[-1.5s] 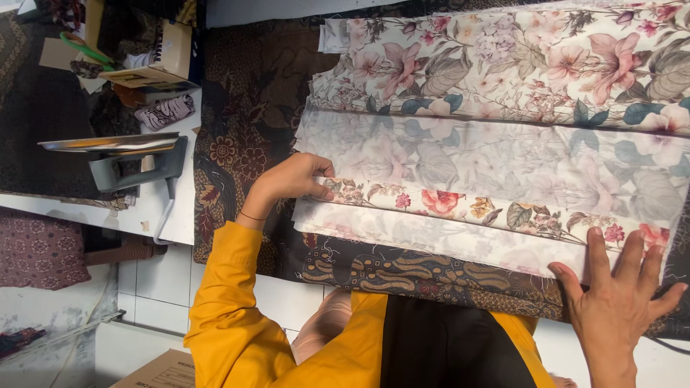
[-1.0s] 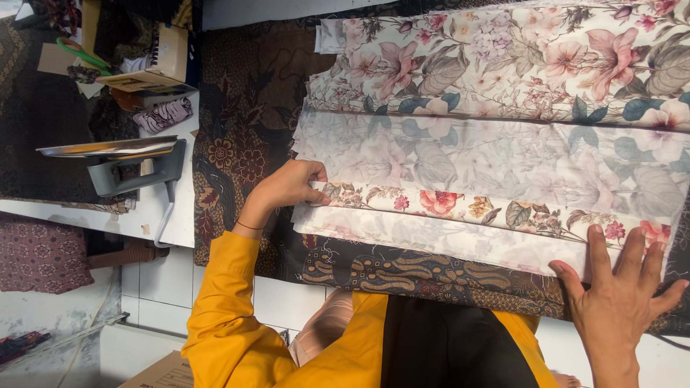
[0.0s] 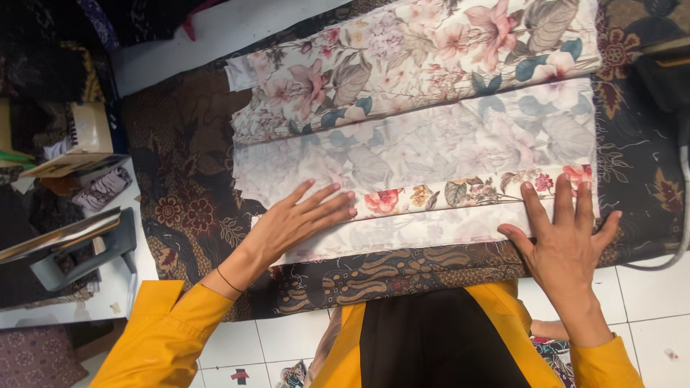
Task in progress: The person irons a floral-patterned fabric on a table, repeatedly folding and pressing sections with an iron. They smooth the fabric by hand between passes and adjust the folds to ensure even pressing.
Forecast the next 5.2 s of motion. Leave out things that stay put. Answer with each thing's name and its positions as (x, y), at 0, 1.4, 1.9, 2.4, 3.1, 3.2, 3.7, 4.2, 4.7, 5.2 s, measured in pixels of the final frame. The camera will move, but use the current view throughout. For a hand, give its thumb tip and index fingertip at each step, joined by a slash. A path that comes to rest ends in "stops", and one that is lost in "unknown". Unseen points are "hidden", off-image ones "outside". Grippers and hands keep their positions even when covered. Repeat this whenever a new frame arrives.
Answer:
grey clothes iron: (671, 78) (671, 78) (671, 78) (671, 78) (671, 78) (671, 78) outside (562, 166) (580, 174) (577, 172)
left hand: (313, 223)/(354, 207) (401, 209)/(432, 194) (436, 204)/(489, 195) (441, 203)/(509, 195) (445, 199)/(514, 193) (447, 199)/(516, 194) (452, 198)/(517, 196) (457, 198)/(518, 194) (421, 198)/(438, 182) (402, 205)/(394, 185)
right hand: (501, 231)/(524, 188) (495, 232)/(515, 189) (499, 234)/(525, 194) (477, 240)/(539, 187) (491, 234)/(553, 177) (495, 233)/(556, 176) outside (570, 164)/(629, 156) (567, 197)/(602, 174) (564, 208)/(577, 177)

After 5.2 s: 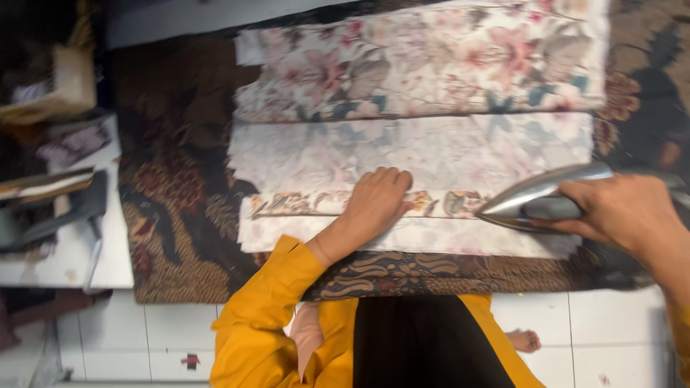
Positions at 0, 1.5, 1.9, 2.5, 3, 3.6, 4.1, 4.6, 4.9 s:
grey clothes iron: (561, 202) (553, 206) (561, 203) (575, 207) (536, 197) (488, 202) (431, 200) (383, 201) (359, 201)
floral fabric panel: (412, 164) (410, 169) (403, 169) (404, 169) (399, 167) (397, 170) (394, 166) (389, 165) (389, 159)
left hand: (409, 206)/(405, 185) (273, 218)/(271, 193) (280, 214)/(278, 190) (282, 215)/(280, 191) (279, 214)/(278, 190) (275, 217)/(275, 193) (271, 218)/(271, 194) (270, 222)/(269, 196) (265, 222)/(267, 196)
right hand: (557, 231)/(572, 204) (543, 227)/(551, 209) (550, 227)/(576, 205) (560, 229)/(587, 206) (527, 214)/(555, 193) (468, 220)/(490, 198) (409, 225)/(429, 201) (357, 224)/(374, 198) (334, 224)/(348, 197)

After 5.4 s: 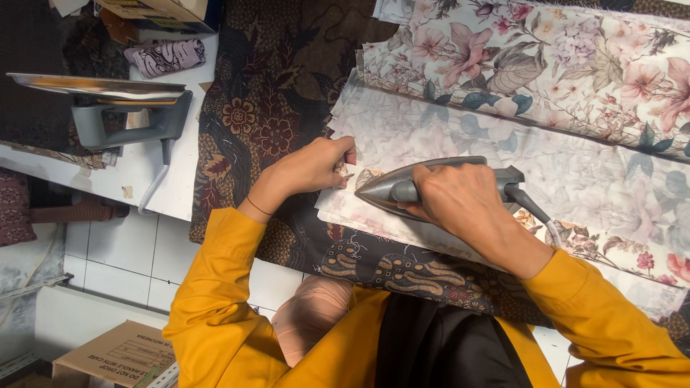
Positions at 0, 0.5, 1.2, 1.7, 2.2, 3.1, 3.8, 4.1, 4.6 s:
grey clothes iron: (429, 189) (444, 193) (480, 192) (577, 208) (602, 221) (668, 227) outside outside outside
floral fabric panel: (515, 164) (520, 170) (537, 162) stops
left hand: (346, 185)/(349, 159) (349, 178)/(348, 152) (399, 176)/(396, 169) (398, 174)/(395, 168) (398, 173)/(394, 166) (377, 187)/(371, 171) (377, 185)/(373, 170) (367, 181)/(370, 167) (386, 179)/(389, 171)
right hand: (408, 208)/(430, 185) (420, 208)/(440, 190) (449, 206)/(469, 192) (544, 228)/(574, 206) (563, 239)/(596, 226) (625, 245)/(662, 234) outside outside outside

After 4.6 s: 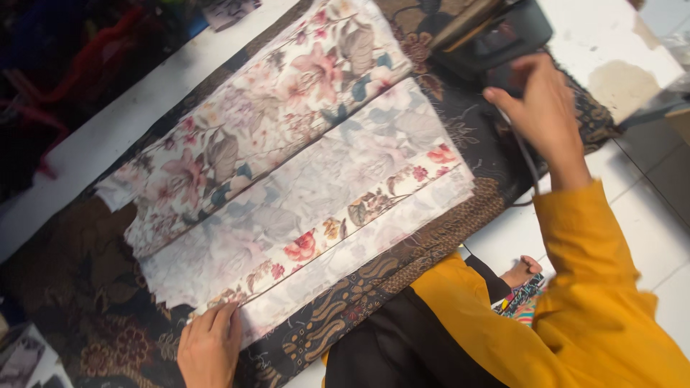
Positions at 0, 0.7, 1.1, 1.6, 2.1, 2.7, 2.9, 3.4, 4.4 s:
grey clothes iron: (494, 38) (494, 38) (414, 118) (385, 205) (446, 176) (498, 35) (506, 16) stops
floral fabric panel: (302, 205) (302, 205) (302, 205) (302, 205) (302, 205) (302, 205) (305, 209) (296, 188) (246, 105)
left hand: (234, 312)/(230, 305) (239, 309)/(229, 306) (233, 294)/(212, 276) (245, 288)/(208, 271) (246, 295)/(208, 276) (249, 309)/(243, 301) (247, 308)/(243, 299) (182, 260)/(183, 249) (134, 139)/(134, 138)
right hand: (489, 91)/(516, 69) (507, 95)/(541, 62) (416, 136)/(423, 112) (377, 238)/(388, 207) (432, 186)/(444, 158) (495, 58)/(505, 42) (462, 153)/(472, 133) (406, 126)/(400, 119) outside

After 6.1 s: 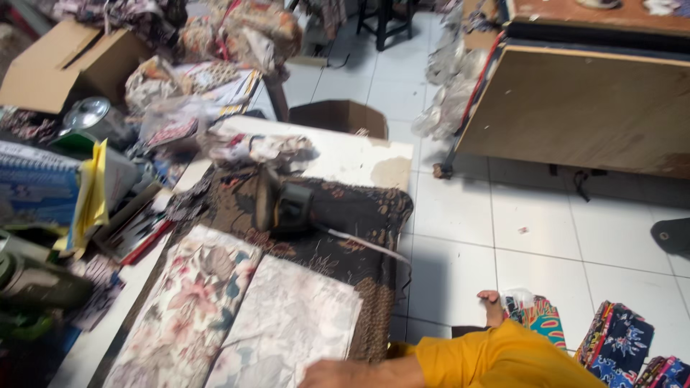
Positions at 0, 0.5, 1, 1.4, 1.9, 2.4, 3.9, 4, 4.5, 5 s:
floral fabric panel: (286, 329) (286, 329) outside outside outside outside outside outside outside outside
right hand: outside outside outside (325, 330)/(306, 330) (311, 313)/(306, 309) (303, 313)/(296, 298) (307, 347)/(285, 330) (309, 348)/(286, 328) (316, 374)/(290, 332) (328, 377)/(304, 339)

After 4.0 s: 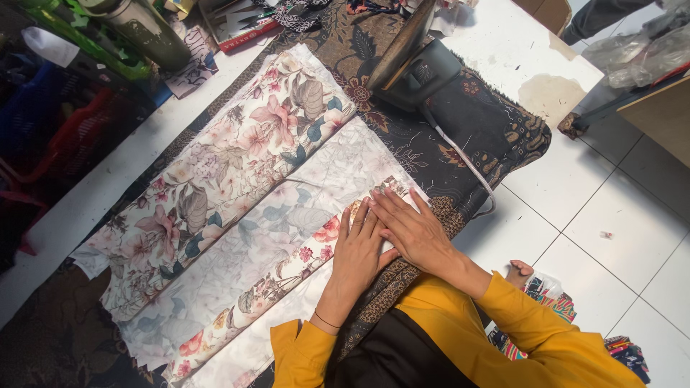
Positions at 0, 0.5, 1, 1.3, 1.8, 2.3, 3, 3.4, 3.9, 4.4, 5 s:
floral fabric panel: (275, 245) (270, 242) (283, 251) (277, 252) (278, 252) (282, 248) (291, 244) stops
left hand: (401, 249)/(384, 207) (295, 270)/(274, 242) (240, 328)/(230, 312) (209, 368)/(198, 352) (200, 384)/(188, 366) (199, 374)/(179, 362) (298, 350)/(241, 332) (289, 344)/(242, 337) (348, 298)/(319, 250) (378, 298)/(350, 245) (414, 280)/(377, 222)
right hand: (381, 229)/(372, 200) (372, 251)/(370, 205) (379, 259)/(375, 216) (375, 264)/(370, 222) (374, 263)/(368, 221) (373, 262)/(369, 220) (375, 265)/(371, 224) (387, 262)/(380, 224) (392, 255)/(380, 218) (390, 255)/(377, 218) (395, 241)/(388, 212)

